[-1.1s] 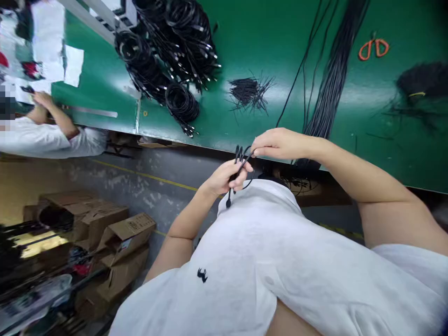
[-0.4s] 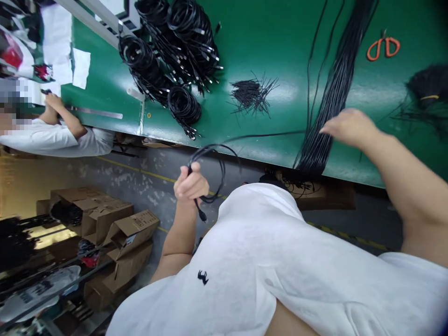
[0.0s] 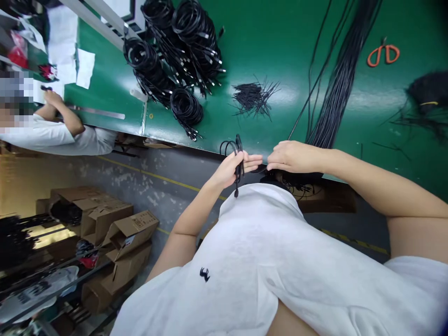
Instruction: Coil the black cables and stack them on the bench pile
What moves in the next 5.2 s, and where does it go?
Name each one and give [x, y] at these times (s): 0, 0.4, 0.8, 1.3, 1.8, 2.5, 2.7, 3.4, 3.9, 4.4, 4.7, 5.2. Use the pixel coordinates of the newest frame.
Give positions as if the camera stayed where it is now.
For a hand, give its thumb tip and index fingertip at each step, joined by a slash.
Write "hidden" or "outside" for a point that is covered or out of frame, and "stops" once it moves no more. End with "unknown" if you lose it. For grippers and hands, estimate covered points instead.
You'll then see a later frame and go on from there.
black cable: [234, 154] [258, 155] [266, 157] [226, 146] [206, 169] [226, 175] [225, 177] [205, 182] [239, 177] [225, 180] [235, 175] [241, 177]
left hand: [247, 149]/[247, 160] [269, 153]/[269, 165] [269, 145]/[271, 155] [206, 133]/[215, 141] [211, 157]/[216, 149] [223, 172]/[232, 165] [221, 173]/[230, 170] [170, 174]/[181, 161] [239, 190]/[246, 195] [213, 173]/[225, 178] [238, 182]/[248, 180] [246, 184]/[256, 182]
right hand: [266, 166]/[274, 169] [279, 150]/[283, 158] [325, 97]/[324, 98] [332, 75]/[340, 78] [266, 184]/[264, 185] [294, 142]/[294, 147] [302, 142]/[297, 146] [307, 150]/[306, 153] [255, 170]/[261, 172] [273, 168]/[274, 169] [280, 137]/[277, 140] [254, 175]/[243, 165]

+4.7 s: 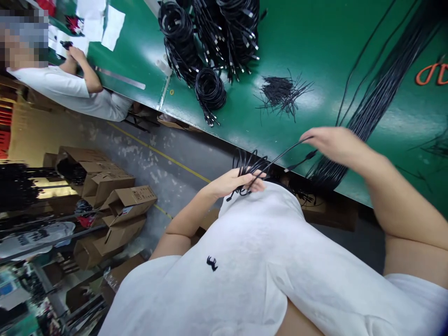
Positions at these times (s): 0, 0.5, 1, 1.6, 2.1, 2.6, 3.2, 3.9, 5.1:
black cable: [251, 168] [257, 171] [235, 162] [237, 177] [246, 172] [242, 167] [227, 165] [257, 175] [253, 166]
left hand: [255, 175]/[264, 176] [263, 178]/[271, 179] [242, 162]/[251, 171] [230, 160]/[235, 174] [248, 170]/[259, 183] [249, 173]/[262, 172] [231, 151]/[239, 153] [255, 159]/[259, 176] [255, 167]/[260, 173]
right hand: [305, 139]/[300, 141] [270, 172]/[259, 160] [388, 88]/[381, 95] [295, 131]/[291, 138] [252, 165]/[242, 158] unknown

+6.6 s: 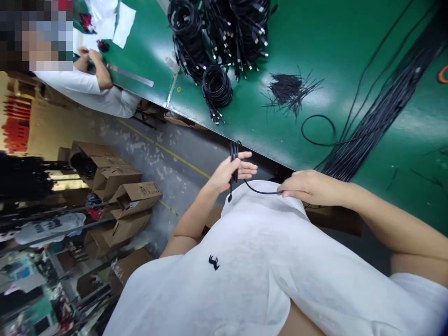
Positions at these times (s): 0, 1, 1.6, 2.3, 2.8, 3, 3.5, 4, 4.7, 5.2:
black cable: [234, 163] [268, 171] [229, 155] [242, 170] [230, 163] [242, 157] [272, 173] [270, 168] [262, 148] [277, 158]
left hand: [238, 156]/[246, 155] [273, 179]/[278, 184] [222, 145]/[230, 140] [218, 154]/[226, 158] [227, 153]/[234, 149] [259, 164]/[261, 166] [276, 180]/[272, 188] [271, 160]/[264, 173] [251, 138]/[258, 153] [277, 159]/[271, 169]
right hand: [284, 192]/[279, 194] [275, 176]/[281, 181] [312, 174]/[316, 179] [331, 153]/[331, 159] [319, 170]/[324, 171] [285, 187]/[291, 187] [278, 183]/[276, 167] [277, 163]/[275, 170] [268, 148]/[269, 152] [276, 161]/[274, 152]

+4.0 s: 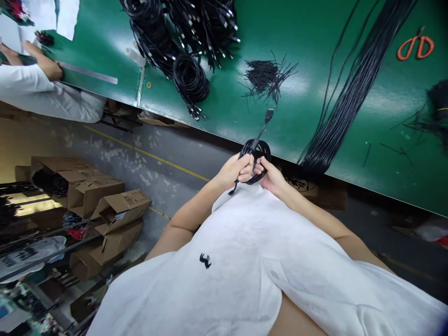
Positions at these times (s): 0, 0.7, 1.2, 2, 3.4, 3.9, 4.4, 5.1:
black cable: [255, 159] [245, 137] [266, 138] [250, 147] [256, 147] [249, 157] [253, 150] [259, 122]
black twist tie: hidden hidden hidden [276, 70] [262, 139] [261, 143] hidden hidden
left hand: [254, 150]/[249, 164] [230, 130]/[241, 144] [261, 149]/[256, 160] [240, 154]/[245, 165] [263, 150]/[265, 141] [267, 153]/[265, 150] [262, 142]/[266, 138] [266, 126]/[263, 120]
right hand: [261, 152]/[261, 160] [251, 138]/[252, 143] [260, 150]/[257, 142] [280, 72]/[275, 79] [260, 153]/[258, 157] [263, 153]/[262, 152] [266, 135]/[269, 138] [267, 120]/[268, 120]

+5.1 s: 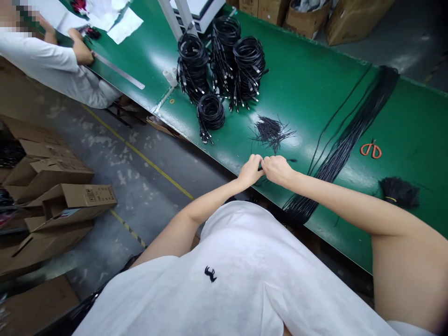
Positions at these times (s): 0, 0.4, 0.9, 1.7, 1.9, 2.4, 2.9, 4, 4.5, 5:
black cable: [262, 171] [261, 182] [259, 160] [253, 153] [239, 134] [211, 105] stops
black cable: hidden hidden hidden hidden hidden hidden hidden [295, 213] [201, 210] [214, 240]
left hand: [264, 172]/[263, 166] [263, 171]/[262, 171] [266, 163]/[265, 164] [243, 139]/[244, 147] [231, 128]/[232, 129] [213, 109]/[214, 103] [248, 191]/[252, 191] [199, 220]/[198, 223] [177, 213]/[185, 220] [215, 244]/[218, 246]
right hand: [267, 168]/[267, 168] [264, 169]/[264, 170] [268, 163]/[267, 167] [275, 160]/[258, 165] [250, 136]/[245, 141] [248, 193]/[245, 194] [262, 208]/[264, 211] outside/[440, 196] [235, 221]/[235, 221] [217, 233]/[223, 236]

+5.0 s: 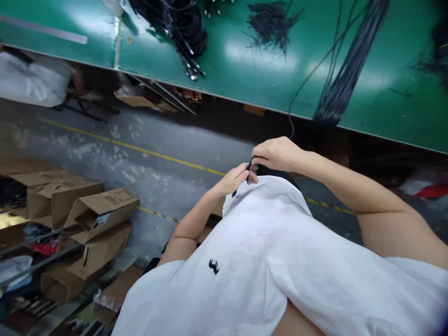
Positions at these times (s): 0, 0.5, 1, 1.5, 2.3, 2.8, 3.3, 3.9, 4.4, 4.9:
black cable: [250, 168] [213, 144] [272, 109] [267, 128] [281, 122] [233, 134] [288, 122] [224, 119] [283, 121] [234, 117]
left hand: [254, 170]/[256, 173] [181, 139]/[196, 126] [267, 112]/[270, 122] [244, 113]/[261, 111] [290, 120]/[286, 136] [222, 115]/[231, 116] [297, 113]/[296, 128] [207, 99]/[221, 106] [287, 109]/[285, 125] [233, 97]/[239, 99]
right hand: [251, 160]/[257, 163] [324, 96]/[322, 104] [300, 115]/[294, 126] [301, 81]/[296, 97] [294, 104]/[292, 116] [310, 122]/[315, 126] [303, 110]/[300, 122] [320, 105]/[323, 109] [308, 67]/[299, 90] [308, 131]/[312, 135]

